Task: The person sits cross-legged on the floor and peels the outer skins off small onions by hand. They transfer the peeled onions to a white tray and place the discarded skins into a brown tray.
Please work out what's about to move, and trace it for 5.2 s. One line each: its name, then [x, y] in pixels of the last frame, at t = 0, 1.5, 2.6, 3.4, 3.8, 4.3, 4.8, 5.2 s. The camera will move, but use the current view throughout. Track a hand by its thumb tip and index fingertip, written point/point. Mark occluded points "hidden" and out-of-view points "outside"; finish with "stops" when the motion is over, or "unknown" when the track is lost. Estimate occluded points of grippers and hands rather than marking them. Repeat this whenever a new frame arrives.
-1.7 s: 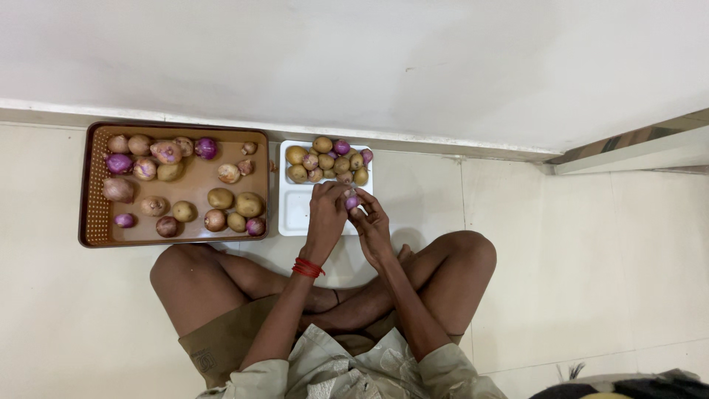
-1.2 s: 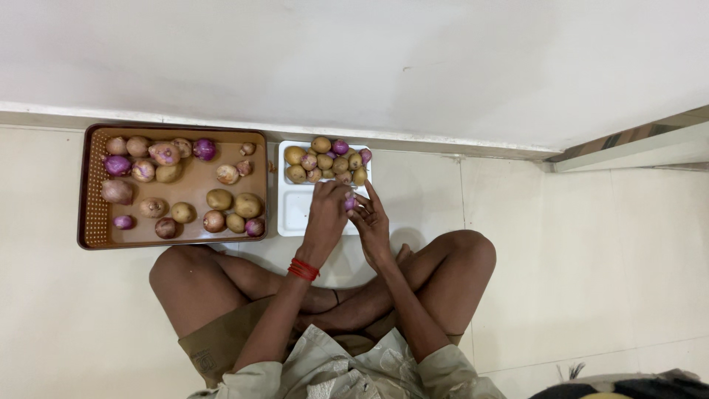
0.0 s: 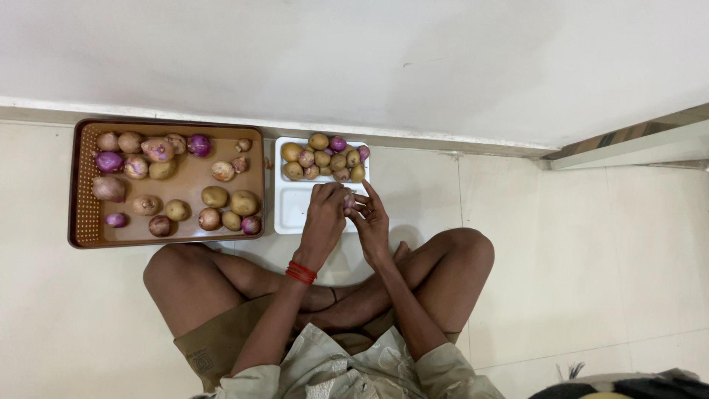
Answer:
small grey cloth: [347, 198] [347, 195] [344, 197] [342, 202] [341, 205] [337, 207] [334, 204] [297, 201]
left hand: [343, 208]/[351, 196] [341, 200]/[352, 188] [339, 215]/[350, 202] [347, 217]/[349, 198] [340, 201]/[346, 192] [335, 198]/[343, 194] [325, 198]/[333, 196] [304, 201]/[301, 193]
right hand: [349, 212]/[363, 183] [360, 203]/[353, 192] [362, 201]/[354, 196] [358, 204]/[349, 197] [356, 206]/[354, 194] [357, 206]/[359, 193] [352, 206]/[357, 191] [356, 201]/[354, 192]

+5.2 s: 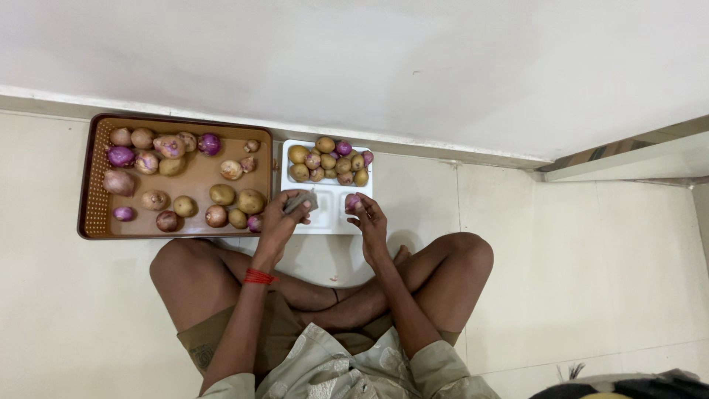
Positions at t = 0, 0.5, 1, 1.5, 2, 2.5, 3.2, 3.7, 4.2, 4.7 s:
small pale purple onion: [352, 203] [341, 200] [296, 199] [297, 217] [290, 196] [292, 198] [307, 200] stops
small grey cloth: [301, 202] [297, 218] [270, 209] [267, 205] [269, 206] [277, 195] [280, 192] stops
left hand: [308, 202]/[305, 194] [301, 220]/[304, 213] [274, 207]/[274, 200] [271, 205]/[271, 197] [276, 206]/[275, 198] [281, 196]/[277, 190] [277, 202]/[271, 193] [271, 200]/[266, 195] [271, 202]/[268, 199] [270, 202]/[274, 200]
right hand: [358, 204]/[355, 196] [344, 201]/[346, 192] [318, 199]/[319, 189] [303, 223]/[309, 207] [295, 203]/[298, 192] [297, 202]/[299, 199] [216, 192]/[192, 179] [199, 147]/[179, 132] [204, 163]/[173, 131] [186, 154]/[178, 121]

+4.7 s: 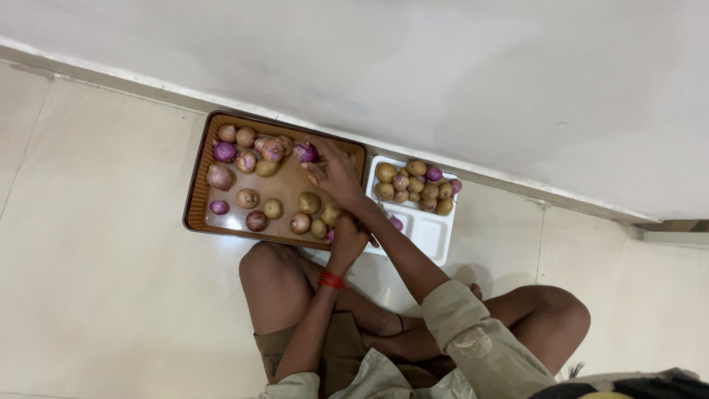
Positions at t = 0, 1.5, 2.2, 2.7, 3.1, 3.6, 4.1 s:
dark purple onion: [308, 153] [412, 221] [414, 219] [416, 218] [413, 219] [423, 223] [429, 220]
small grey cloth: [382, 211] [441, 216] [437, 216] [441, 217] [429, 214] [451, 225] [451, 222]
left hand: [372, 224]/[375, 222] [422, 236]/[435, 214] [432, 229]/[443, 216] [433, 236]/[444, 220] [427, 215]/[428, 211] [443, 241]/[457, 228] [440, 236]/[457, 222]
right hand: [309, 168]/[310, 138] [441, 230]/[430, 215] [436, 232]/[438, 210] [437, 233]/[437, 213] [440, 239]/[442, 212] [444, 234]/[434, 220] [452, 228]/[443, 210]

